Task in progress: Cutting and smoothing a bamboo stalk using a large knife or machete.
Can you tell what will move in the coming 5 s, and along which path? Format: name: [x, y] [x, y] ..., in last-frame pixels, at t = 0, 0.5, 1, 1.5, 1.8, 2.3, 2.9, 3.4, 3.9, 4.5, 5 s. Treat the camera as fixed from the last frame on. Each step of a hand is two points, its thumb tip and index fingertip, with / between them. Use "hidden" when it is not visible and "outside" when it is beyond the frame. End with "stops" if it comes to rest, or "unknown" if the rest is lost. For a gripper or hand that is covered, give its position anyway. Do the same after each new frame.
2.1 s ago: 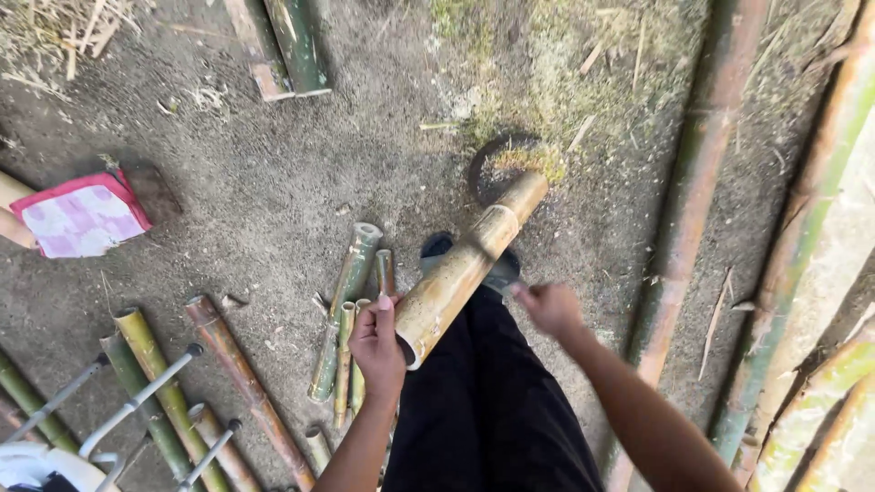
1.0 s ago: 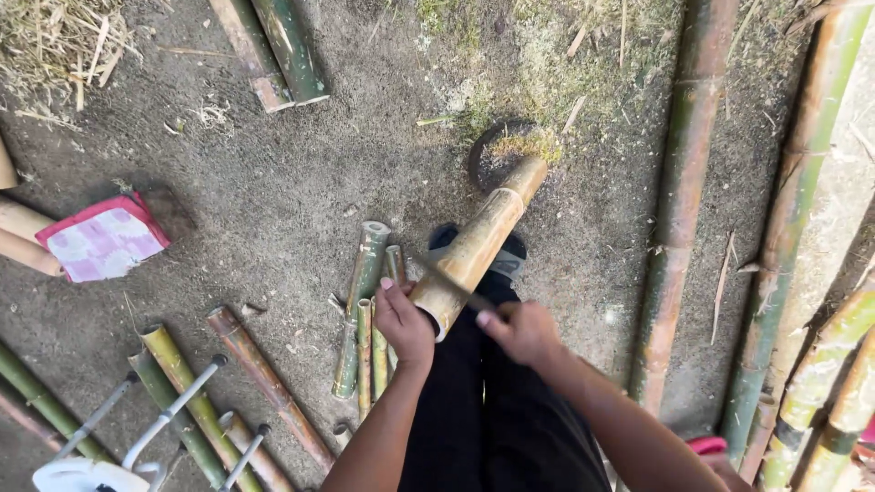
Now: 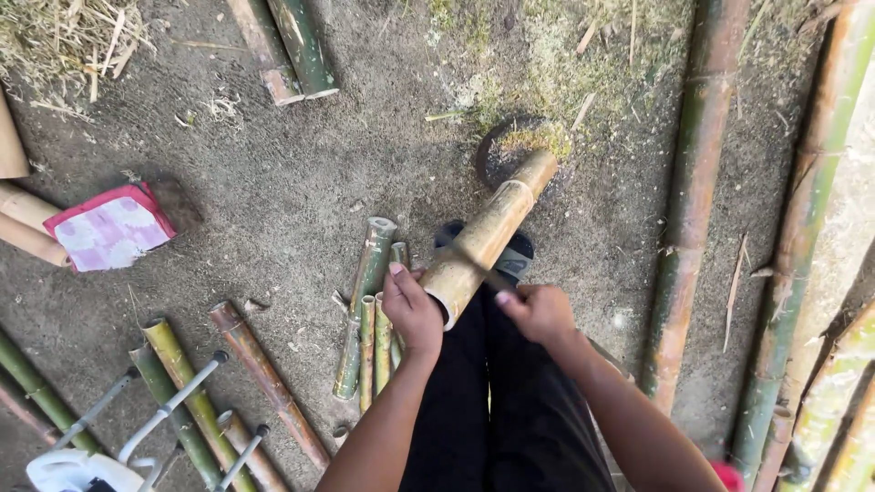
long dark machete: [506, 290] [533, 256] [515, 282] [513, 303] [507, 297] [512, 284] [525, 294] [531, 283] [537, 272] [540, 267] [521, 298]
left hand: [398, 266]/[416, 271] [401, 270]/[418, 272] [402, 269]/[422, 274] [405, 271]/[424, 274] [402, 273]/[420, 275] [412, 269]/[429, 272] [418, 268]/[427, 280] stops
right hand: [500, 297]/[520, 307] [529, 260]/[552, 292] [511, 289]/[528, 297] [506, 311]/[526, 316] [500, 306]/[526, 315] [510, 294]/[530, 302] [518, 302]/[543, 311] [524, 290]/[550, 305] [529, 281]/[558, 305] [537, 276]/[566, 307] [516, 307]/[541, 318]

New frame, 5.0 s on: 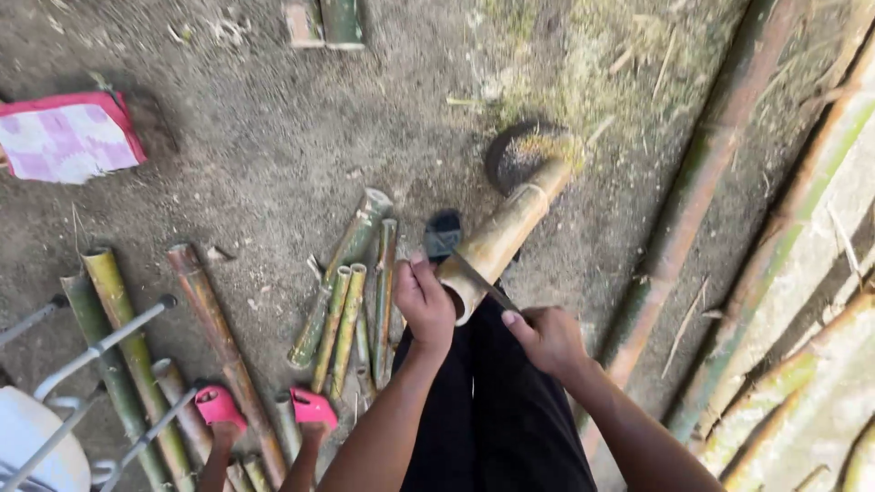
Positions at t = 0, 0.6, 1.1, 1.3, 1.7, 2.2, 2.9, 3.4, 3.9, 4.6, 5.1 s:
scraped tan bamboo section: [499, 241] [502, 238] [500, 240] [500, 247] [499, 237] [501, 245] [502, 253] [501, 259] stops
long dark machete: [510, 306] [512, 288] [510, 284] [520, 273] [507, 293] [516, 289] [524, 265] [524, 272] [503, 304] [530, 261] [499, 291]
left hand: [419, 257]/[429, 273] [426, 259]/[436, 272] [423, 257]/[432, 272] [425, 260]/[433, 276] [424, 254]/[431, 270] [427, 260]/[431, 277] [429, 268]/[435, 281] [434, 273]/[435, 288] [425, 268]/[428, 284] [423, 278]/[428, 289] [419, 283]/[432, 282]
right hand: [506, 314]/[524, 329] [507, 295]/[531, 317] [508, 290]/[530, 311] [518, 280]/[539, 314] [504, 301]/[529, 323] [512, 296]/[532, 317] [525, 274]/[543, 306] [523, 283]/[546, 320] [499, 316]/[524, 328] [529, 271]/[552, 307] [497, 302]/[516, 310]

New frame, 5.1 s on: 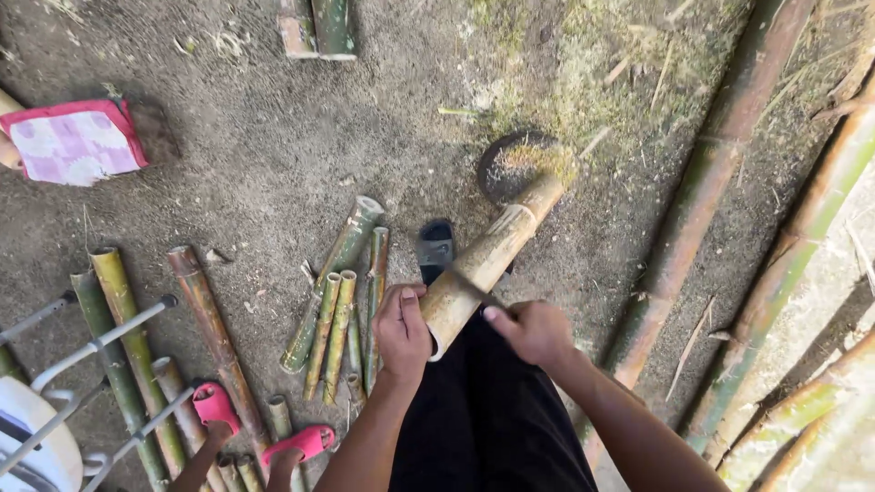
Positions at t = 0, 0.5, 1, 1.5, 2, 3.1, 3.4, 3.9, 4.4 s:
long dark machete: [492, 302] [494, 290] [523, 256] [528, 262] [538, 254] [497, 302] [505, 284] [490, 304] [491, 291]
left hand: [406, 290]/[420, 289] [408, 290]/[421, 291] [406, 294]/[419, 297] [407, 299]/[419, 301] [409, 296]/[422, 298] [392, 287]/[407, 287] [387, 286]/[402, 286] [390, 289]/[406, 290] [393, 291]/[407, 291]
right hand: [488, 312]/[510, 322] [489, 298]/[515, 313] [522, 264]/[546, 296] [520, 271]/[544, 303] [533, 260]/[561, 295] [497, 308]/[508, 317] [496, 291]/[523, 322] [488, 306]/[509, 312] [483, 300]/[506, 316]

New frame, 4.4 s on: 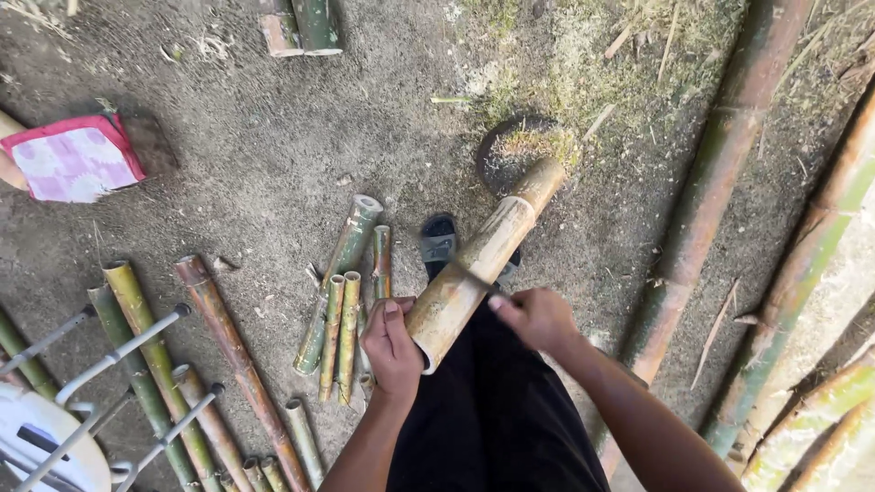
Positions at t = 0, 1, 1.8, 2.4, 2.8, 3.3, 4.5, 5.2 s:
long dark machete: [498, 292] [537, 247] [537, 240] [531, 252] [539, 248] [540, 239] [558, 241] [553, 254]
right hand: [489, 303]/[516, 316] [529, 263]/[545, 281] [530, 246]/[552, 275] [524, 255]/[557, 279] [526, 252]/[564, 272] [527, 242]/[566, 266] [541, 251]/[578, 284] [543, 254]/[577, 291]

